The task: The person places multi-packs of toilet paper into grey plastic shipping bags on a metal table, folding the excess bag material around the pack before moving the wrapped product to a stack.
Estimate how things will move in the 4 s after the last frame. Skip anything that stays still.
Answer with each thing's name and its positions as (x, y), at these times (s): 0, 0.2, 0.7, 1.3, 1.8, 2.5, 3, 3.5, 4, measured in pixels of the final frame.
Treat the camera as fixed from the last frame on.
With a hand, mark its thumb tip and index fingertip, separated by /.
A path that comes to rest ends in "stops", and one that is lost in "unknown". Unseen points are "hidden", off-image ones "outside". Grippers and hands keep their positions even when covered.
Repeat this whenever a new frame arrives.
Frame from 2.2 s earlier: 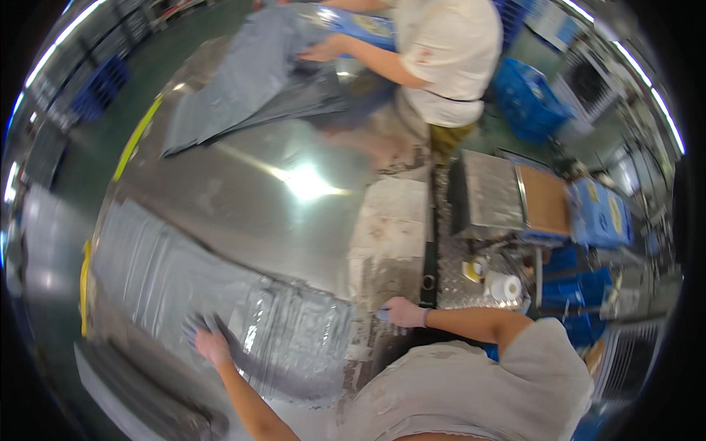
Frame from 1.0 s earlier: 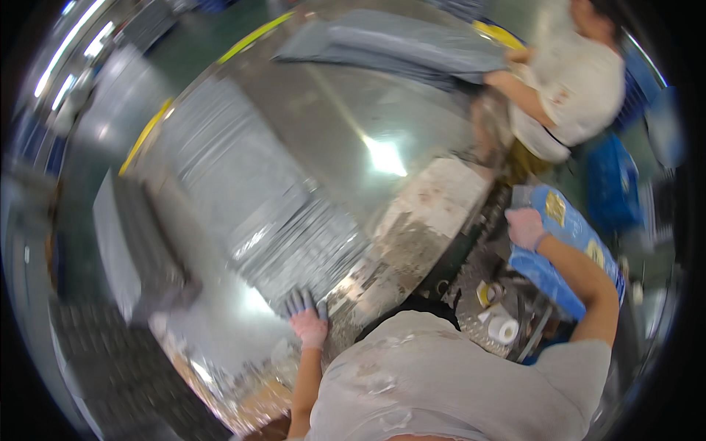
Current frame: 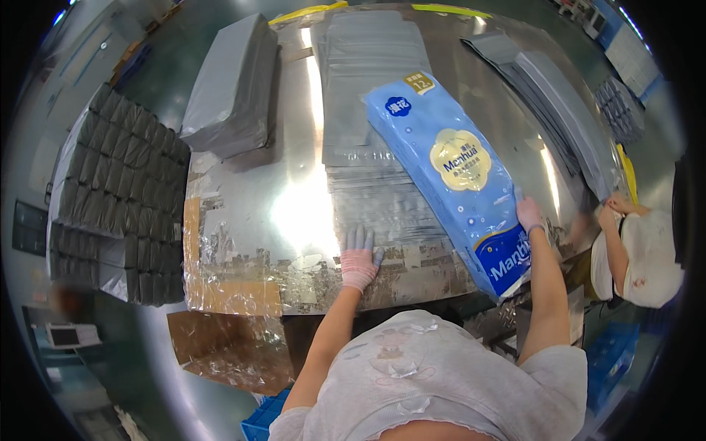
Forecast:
blue toilet paper multi-pack: (455, 176) (451, 193) (387, 249) (377, 259) (378, 233) (378, 233) hidden hidden hidden
grey plastic shipping bag: (364, 72) (364, 72) (364, 72) (364, 72) (379, 84) (365, 102) (374, 215) (370, 206) (370, 208)
left hand: (382, 249)/(369, 229) (386, 251)/(376, 234) (369, 285)/(349, 284) (332, 323)/(330, 323) (328, 150)/(328, 136) (330, 156)/(329, 157) (339, 342)/(337, 335) (312, 309)/(315, 308) (374, 301)/(369, 295)
right hand: (513, 187)/(521, 188) (497, 215)/(499, 220) (416, 255)/(427, 253) (426, 276)/(428, 278) (416, 134)/(417, 134) (419, 152)/(419, 149) (429, 347)/(431, 344) (419, 306)/(415, 306) (417, 303)/(413, 300)

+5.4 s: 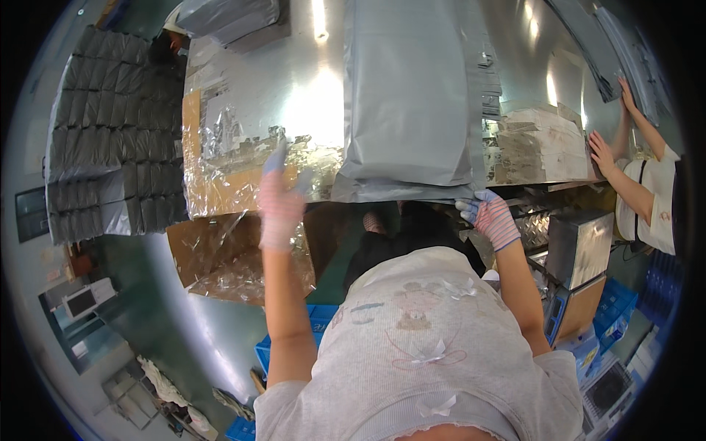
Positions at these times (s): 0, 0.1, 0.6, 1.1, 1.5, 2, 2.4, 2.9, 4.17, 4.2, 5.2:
grey plastic shipping bag: (406, 94) (407, 92) (403, 74) (401, 71) (402, 66) (409, 29) outside outside outside stops
grey plastic shipping bag: hidden hidden hidden hidden hidden hidden (382, 132) (382, 132) (407, 40) (413, 35) outside
left hand: (309, 174)/(284, 143) (374, 150)/(353, 107) (372, 155)/(351, 116) (337, 152)/(338, 147) (334, 105)/(335, 102) (356, 74)/(369, 78) (258, 19)/(279, 5) outside (350, 74)/(340, 57) (356, 69)/(347, 52) outside
right hand: (479, 191)/(471, 191) (479, 192)/(471, 192) (478, 150)/(473, 151) (477, 141)/(473, 143) (470, 118)/(460, 118) (470, 88)/(454, 91) (456, 6)/outside outside (457, 62)/(460, 68) (462, 56)/(464, 62) outside

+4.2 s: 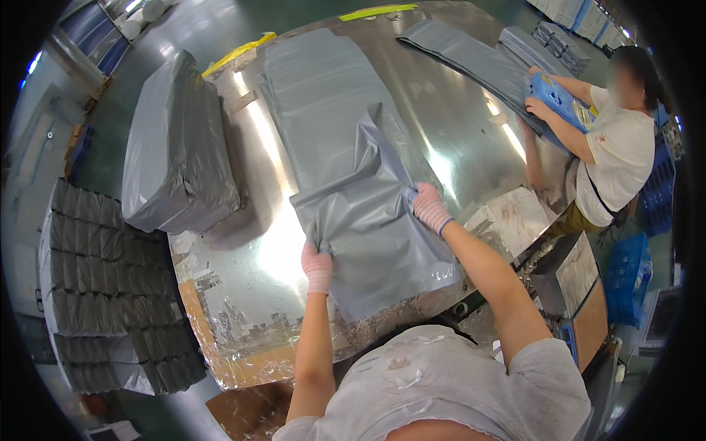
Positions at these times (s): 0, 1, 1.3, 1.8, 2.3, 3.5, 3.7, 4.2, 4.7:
grey plastic shipping bag: (366, 215) (347, 123) (342, 120) stops
left hand: (325, 243)/(313, 228) (324, 136)/(309, 117) (356, 162)/(339, 145) (321, 286)/(297, 281) (328, 282)/(305, 275) (329, 285)/(309, 272) (324, 286)/(305, 273) (315, 279)/(296, 268) (310, 277)/(292, 266)
right hand: (409, 194)/(413, 197) (378, 104)/(379, 104) (393, 131)/(397, 114) (467, 248)/(477, 229) (467, 238)/(479, 225) (439, 270)/(454, 255) (436, 272)/(451, 258) (436, 278)/(446, 262) (559, 298)/(566, 295)

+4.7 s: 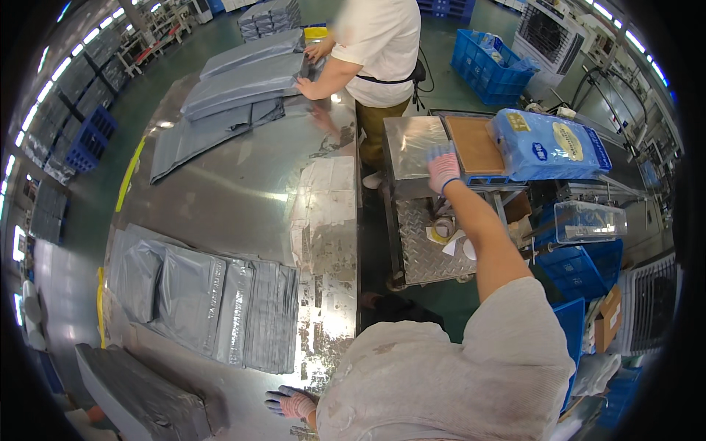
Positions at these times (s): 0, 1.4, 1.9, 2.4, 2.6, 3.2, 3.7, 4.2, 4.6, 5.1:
grey plastic shipping bag: (182, 292) (182, 292) (182, 292) (182, 292) (182, 292) (182, 292) (182, 292) (182, 292) (166, 288) (178, 290)
blue toilet paper multi-pack: (552, 146) (271, 240) (228, 286) (248, 308) (258, 328) (277, 369) (293, 351) (274, 348) (258, 333) (258, 333)
left hand: (280, 389)/(265, 395) (291, 381)/(279, 391) (317, 379)/(307, 392) (317, 318)/(304, 330) (322, 341)/(315, 348) (341, 378)/(331, 379) (374, 389)/(372, 386) (255, 368)/(242, 368) (200, 340)/(193, 336) (211, 347)/(208, 348)
right hand: (432, 178)/(435, 167) (244, 262)/(240, 261) (218, 242)/(217, 230) (277, 258)/(295, 248) (290, 283)/(304, 268) (330, 333)/(340, 315) (373, 322)/(380, 308) (231, 275)/(230, 272) (199, 258)/(197, 258) (215, 268)/(212, 266)

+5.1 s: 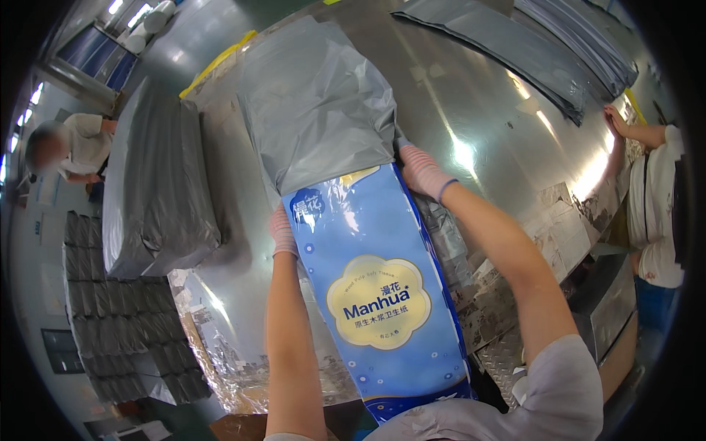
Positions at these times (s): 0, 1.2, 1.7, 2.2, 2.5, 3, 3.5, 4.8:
grey plastic shipping bag: (325, 127) (363, 348) (373, 393) (374, 389) (374, 390) (366, 401) (371, 379) (380, 340)
left hand: (294, 210)/(289, 205) (397, 389)/(401, 373) (383, 420)/(384, 414) (448, 381)/(444, 372) (451, 389)/(447, 382) (437, 392)/(433, 387) (291, 435)/(289, 434) outside
right hand: (401, 166)/(399, 159) (421, 382)/(412, 374) (468, 361)/(470, 345) (458, 375)/(450, 369) (458, 372)/(451, 365) (447, 380)/(439, 375) (465, 376)/(460, 361) (470, 344)/(469, 340)

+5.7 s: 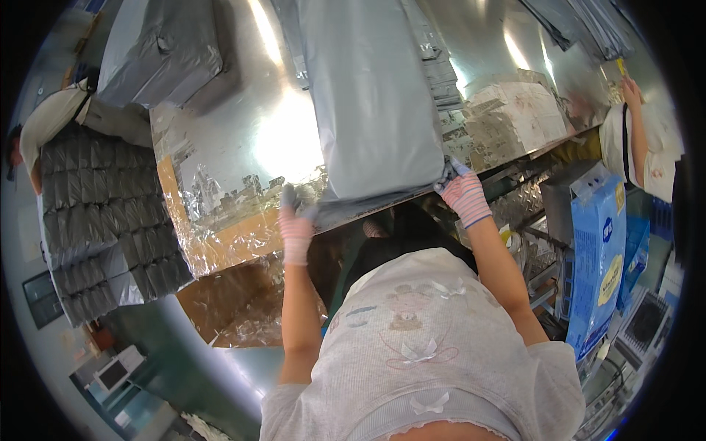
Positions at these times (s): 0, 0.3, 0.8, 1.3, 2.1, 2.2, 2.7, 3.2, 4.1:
grey plastic shipping bag: (373, 99) (375, 102) (372, 91) (352, 67) (370, 61) (365, 60) outside outside (118, 20)
left hand: (315, 205)/(289, 186) (284, 227)/(313, 234) (298, 175)/(322, 178) (315, 145)/(327, 141) (325, 135)/(336, 131) (318, 129)/(336, 130) (214, 97)/(223, 61) (64, 48)/(68, 55) (308, 185)/(283, 166)
right hand: (452, 158)/(449, 161) (446, 154)/(441, 152) (446, 154)/(438, 158) (424, 143)/(433, 147) (433, 119)/(434, 121) (425, 113)/(414, 119) (373, 62)/(372, 33) outside (545, 140)/(548, 143)

